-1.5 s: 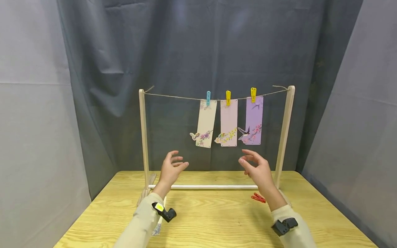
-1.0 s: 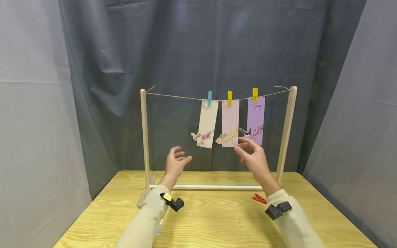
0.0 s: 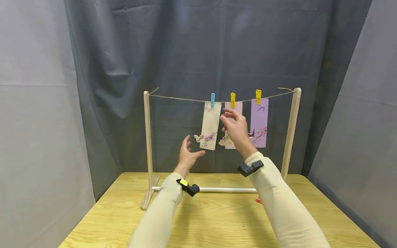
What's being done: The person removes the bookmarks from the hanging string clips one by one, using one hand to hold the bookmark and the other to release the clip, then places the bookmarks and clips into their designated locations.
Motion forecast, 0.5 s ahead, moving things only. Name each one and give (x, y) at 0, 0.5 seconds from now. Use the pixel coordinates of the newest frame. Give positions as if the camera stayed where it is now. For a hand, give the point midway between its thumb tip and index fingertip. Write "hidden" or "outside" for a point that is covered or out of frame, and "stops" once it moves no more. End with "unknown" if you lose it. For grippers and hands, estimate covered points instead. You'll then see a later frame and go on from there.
right hand: (228, 113) (227, 99)

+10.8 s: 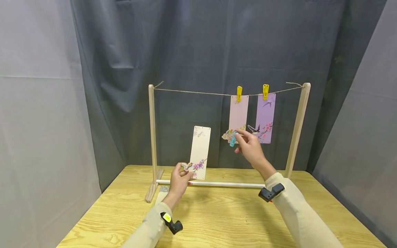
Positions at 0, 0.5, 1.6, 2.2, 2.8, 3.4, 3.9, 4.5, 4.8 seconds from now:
cream bookmark with bird and purple flowers: (200, 153) (199, 156) (194, 162) (192, 166) (192, 172) (189, 174) (186, 179) (181, 182) (181, 185)
light blue clothespin: (234, 140) (239, 144) (243, 153) (246, 158) (254, 163) (261, 172) (271, 182) (278, 189) (278, 190)
left hand: (197, 169) (196, 172) (191, 177) (190, 181) (188, 185) (185, 187) (181, 193) (175, 194) (174, 194)
right hand: (240, 132) (245, 135) (247, 144) (249, 149) (258, 154) (264, 162) (274, 172) (282, 184) (281, 186)

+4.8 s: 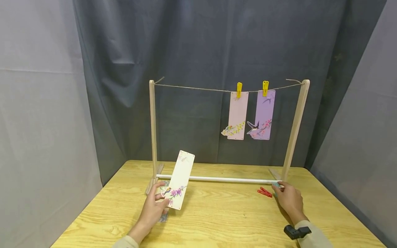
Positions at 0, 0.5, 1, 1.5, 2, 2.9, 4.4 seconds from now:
cream bookmark with bird and purple flowers: (181, 180) (179, 186) (177, 189) (174, 192) (173, 195) (170, 202) (166, 201)
left hand: (174, 189) (173, 196) (171, 199) (169, 202) (168, 205) (166, 208) (164, 206)

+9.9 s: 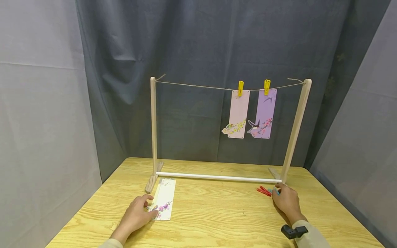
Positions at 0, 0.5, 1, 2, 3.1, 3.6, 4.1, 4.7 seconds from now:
left hand: (163, 202) (163, 200) (163, 198) (175, 189) (196, 162) (205, 150) (212, 140) (222, 134)
right hand: (278, 186) (280, 181) (280, 176) (270, 163) (260, 143) (258, 130) (258, 117) (257, 99)

